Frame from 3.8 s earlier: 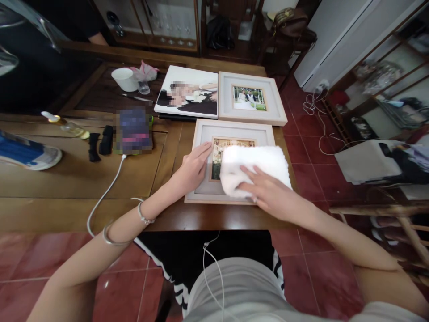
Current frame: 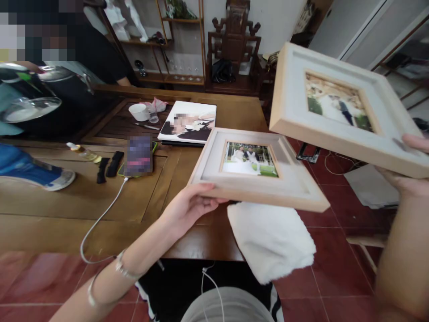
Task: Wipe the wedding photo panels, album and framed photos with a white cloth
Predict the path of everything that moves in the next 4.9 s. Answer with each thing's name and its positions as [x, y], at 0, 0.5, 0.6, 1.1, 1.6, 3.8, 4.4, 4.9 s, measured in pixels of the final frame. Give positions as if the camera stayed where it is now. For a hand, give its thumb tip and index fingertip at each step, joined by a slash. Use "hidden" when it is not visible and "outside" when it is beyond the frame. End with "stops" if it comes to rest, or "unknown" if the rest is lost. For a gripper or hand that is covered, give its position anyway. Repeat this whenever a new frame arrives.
white cloth: [271, 238] [271, 238] [271, 238] [271, 238] [271, 238] [263, 190] [266, 178] [255, 161]
framed golden-toned wedding photo: [340, 104] [263, 125] [255, 126] [244, 125] stops
framed green garden wedding photo: [250, 160] [205, 188] [204, 187] [202, 185] [203, 185] [215, 186] stops
left hand: [215, 185]/[215, 185] [172, 233]/[169, 237] [170, 234]/[168, 237] [168, 224]/[165, 218] [169, 223]/[165, 220] [181, 225]/[176, 207] [195, 186]/[195, 168] [196, 184]/[200, 170]
right hand: [396, 144]/[409, 131] [292, 138]/[293, 129] [283, 137]/[284, 129] [269, 136]/[269, 130] [266, 135]/[265, 132] [267, 201]/[262, 198] [286, 196]/[273, 196] [256, 177]/[241, 169]

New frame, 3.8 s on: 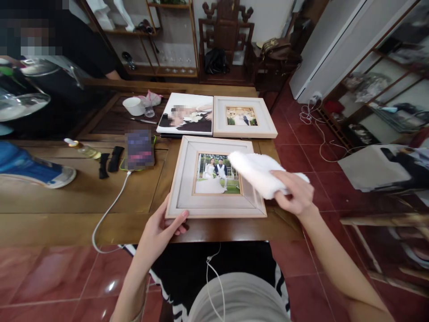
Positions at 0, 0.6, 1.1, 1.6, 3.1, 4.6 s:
white cloth: [264, 174] [267, 164] [256, 149] [250, 143] [244, 141] [249, 163]
left hand: [188, 212]/[181, 197] [198, 176]/[197, 159] [199, 174]/[201, 161] [198, 173]/[200, 161] [198, 168]/[202, 155] [199, 169]/[203, 155]
right hand: [268, 186]/[263, 183] [286, 181]/[274, 181] [256, 165]/[242, 158] [245, 159]/[233, 148] [238, 157]/[229, 151] [243, 179]/[231, 170]

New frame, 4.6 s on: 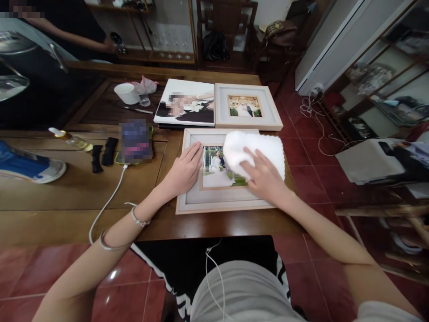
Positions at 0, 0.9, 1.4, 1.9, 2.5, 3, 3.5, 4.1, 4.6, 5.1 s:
white cloth: [254, 156] [249, 178] [252, 137] [247, 191] [249, 153] [246, 181] [248, 148] [247, 168] [242, 145] [240, 192]
right hand: [248, 173]/[236, 163] [259, 200]/[233, 199] [253, 158]/[232, 154] [261, 215]/[232, 213] [250, 176]/[229, 172] [256, 205]/[227, 199] [249, 169]/[227, 164] [249, 192]/[226, 188] [242, 167]/[223, 163] [252, 216]/[221, 215]

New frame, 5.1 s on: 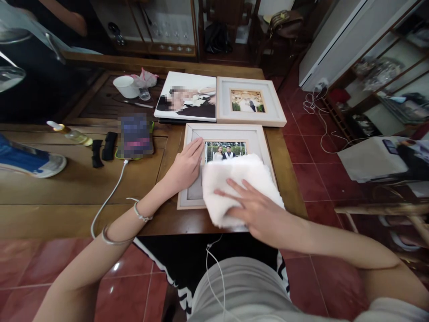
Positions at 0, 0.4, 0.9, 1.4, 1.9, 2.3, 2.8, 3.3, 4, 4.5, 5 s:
white cloth: [241, 189] [238, 127] [241, 200] [241, 124] [247, 191] [244, 162] [223, 177] [287, 172] [209, 125] [267, 126] [285, 182]
left hand: [200, 158]/[206, 143] [200, 158]/[207, 143] [200, 158]/[206, 142] [200, 159]/[207, 143] [199, 160]/[208, 142] [199, 160]/[208, 143] [195, 149]/[203, 141] [202, 154]/[206, 144] [203, 158]/[208, 150] stops
right hand: [254, 213]/[222, 212] [241, 148]/[217, 142] [253, 226]/[224, 227] [243, 149]/[220, 142] [251, 221]/[224, 220] [246, 187]/[220, 181] [214, 203]/[198, 199] [292, 201]/[266, 201] [213, 138]/[196, 136] [268, 140]/[248, 140] [290, 208]/[261, 203]

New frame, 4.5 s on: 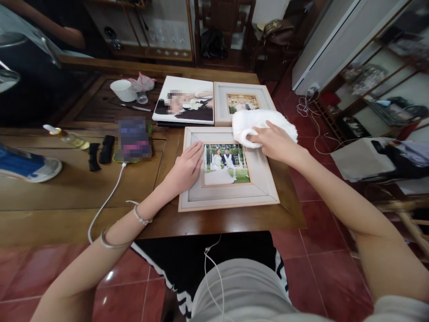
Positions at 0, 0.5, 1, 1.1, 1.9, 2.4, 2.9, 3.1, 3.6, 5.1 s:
white cloth: [263, 129] [281, 182] [263, 143] [260, 128] [259, 175] [251, 136] [255, 194] [254, 150] [254, 167] [244, 180]
right hand: [264, 142]/[245, 142] [287, 207]/[258, 203] [265, 161]/[244, 151] [261, 150]/[242, 138] [268, 198]/[239, 186] [251, 155]/[231, 148] [270, 215]/[236, 212] [255, 169]/[234, 160] [258, 188]/[233, 185] [256, 201]/[228, 201]

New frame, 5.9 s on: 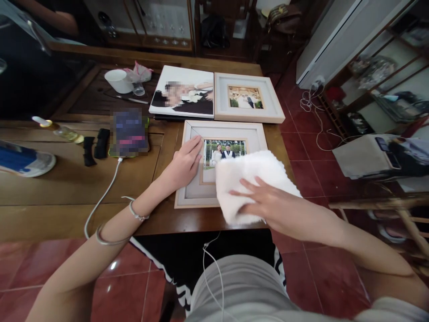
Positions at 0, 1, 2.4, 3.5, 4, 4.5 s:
white cloth: [255, 185] [242, 160] [247, 196] [242, 172] [222, 146] [253, 176]
left hand: [201, 156]/[207, 140] [199, 156]/[207, 141] [199, 156]/[206, 141] [199, 156]/[207, 141] [195, 148]/[200, 131] [198, 148]/[201, 137]
right hand: [264, 208]/[235, 212] [253, 182]/[226, 187] [263, 221]/[228, 223] [255, 201]/[222, 201] [215, 168]/[198, 167] [249, 202]/[229, 201]

